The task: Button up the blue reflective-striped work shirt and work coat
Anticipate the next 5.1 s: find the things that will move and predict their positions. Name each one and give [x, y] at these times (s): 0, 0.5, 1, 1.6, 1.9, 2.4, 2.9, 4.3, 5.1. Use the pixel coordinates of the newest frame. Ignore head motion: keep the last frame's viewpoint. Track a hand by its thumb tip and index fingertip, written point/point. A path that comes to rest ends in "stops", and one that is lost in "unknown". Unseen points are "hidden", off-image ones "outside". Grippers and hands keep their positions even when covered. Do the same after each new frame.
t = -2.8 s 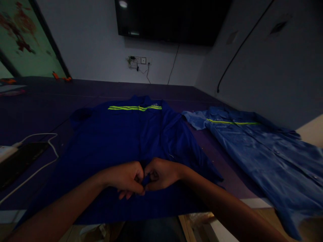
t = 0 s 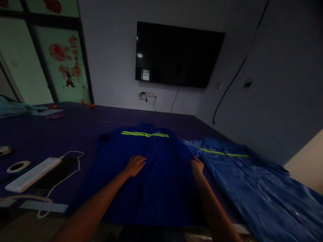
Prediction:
dark blue work coat with reflective stripes: [146, 169] [149, 159] [145, 159] [147, 161] [147, 161] [146, 160] stops
left hand: [145, 161]/[147, 159] [146, 143]/[145, 142] [146, 136]/[147, 134] [144, 137]/[147, 134] [147, 139]/[150, 138] [145, 138]/[149, 136] stops
right hand: [191, 160]/[195, 158] [174, 133]/[171, 133] [147, 136]/[147, 138] [152, 136]/[150, 137] [151, 136]/[150, 136] [150, 137]/[148, 136] stops

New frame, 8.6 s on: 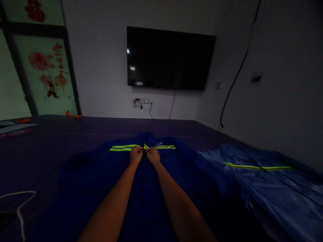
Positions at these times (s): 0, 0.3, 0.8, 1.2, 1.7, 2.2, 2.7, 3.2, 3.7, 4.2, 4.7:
dark blue work coat with reflective stripes: [144, 190] [144, 190] [143, 190] [145, 191] [143, 193] [143, 195] stops
left hand: [141, 151]/[143, 150] [140, 151]/[143, 148] [142, 152]/[145, 148] [144, 153]/[146, 151] [139, 161]/[141, 156] [144, 167]/[146, 164] [145, 167]/[147, 164] [142, 164]/[145, 163] stops
right hand: [146, 151]/[146, 152] [148, 151]/[146, 150] [147, 152]/[145, 151] [147, 153]/[143, 152] [145, 165]/[143, 158] [145, 167]/[147, 170] [148, 161]/[146, 164] [148, 161]/[145, 164] [146, 165]/[145, 166] stops

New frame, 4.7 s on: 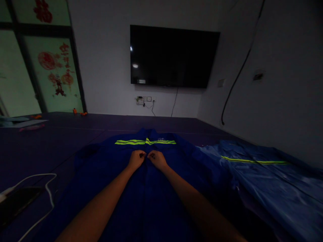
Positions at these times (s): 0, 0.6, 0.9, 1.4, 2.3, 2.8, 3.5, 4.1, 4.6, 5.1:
dark blue work coat with reflective stripes: [145, 182] [146, 182] [145, 181] [145, 181] [145, 182] [145, 181] [145, 182] [145, 184] [147, 189] [146, 186]
left hand: [143, 156]/[147, 156] [147, 155]/[147, 154] [146, 155]/[146, 156] [144, 156]/[144, 158] [142, 157]/[143, 158] [143, 157]/[145, 157] [145, 160]/[146, 156] [143, 158]/[144, 156] [143, 178]/[145, 172] [146, 180]/[149, 181]
right hand: [149, 157]/[147, 158] [148, 157]/[147, 157] [149, 157]/[147, 157] [149, 158]/[147, 158] [147, 159]/[148, 160] [149, 157]/[147, 158] [148, 156]/[147, 159] [150, 161]/[147, 158] [146, 179]/[150, 177] [151, 179]/[149, 181]

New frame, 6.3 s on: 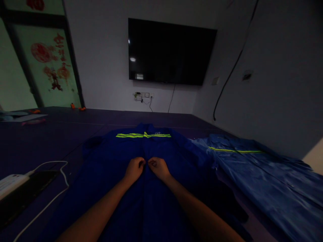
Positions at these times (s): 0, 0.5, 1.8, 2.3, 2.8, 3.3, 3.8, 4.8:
left hand: [143, 164]/[146, 165] [143, 164]/[146, 164] [144, 162]/[145, 159] [143, 163]/[145, 158] [143, 163]/[145, 159] [143, 163]/[144, 163] stops

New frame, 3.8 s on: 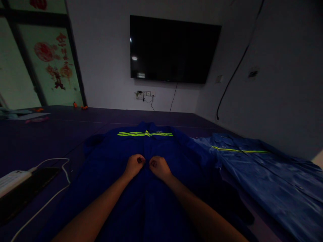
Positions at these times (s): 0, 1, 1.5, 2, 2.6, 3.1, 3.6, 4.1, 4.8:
left hand: [144, 162]/[146, 162] [144, 163]/[146, 163] [144, 163]/[147, 162] [144, 164]/[147, 163] [146, 165]/[147, 162] [146, 166]/[147, 161] [146, 164]/[147, 160] [148, 167]/[147, 163] [145, 194]/[141, 195]
right hand: [152, 166]/[148, 166] [152, 165]/[148, 164] [151, 166]/[148, 166] [151, 164]/[147, 164] [149, 161]/[148, 163] [149, 160]/[147, 162] [149, 160]/[148, 162] [150, 163]/[152, 168] [150, 191]/[154, 193]

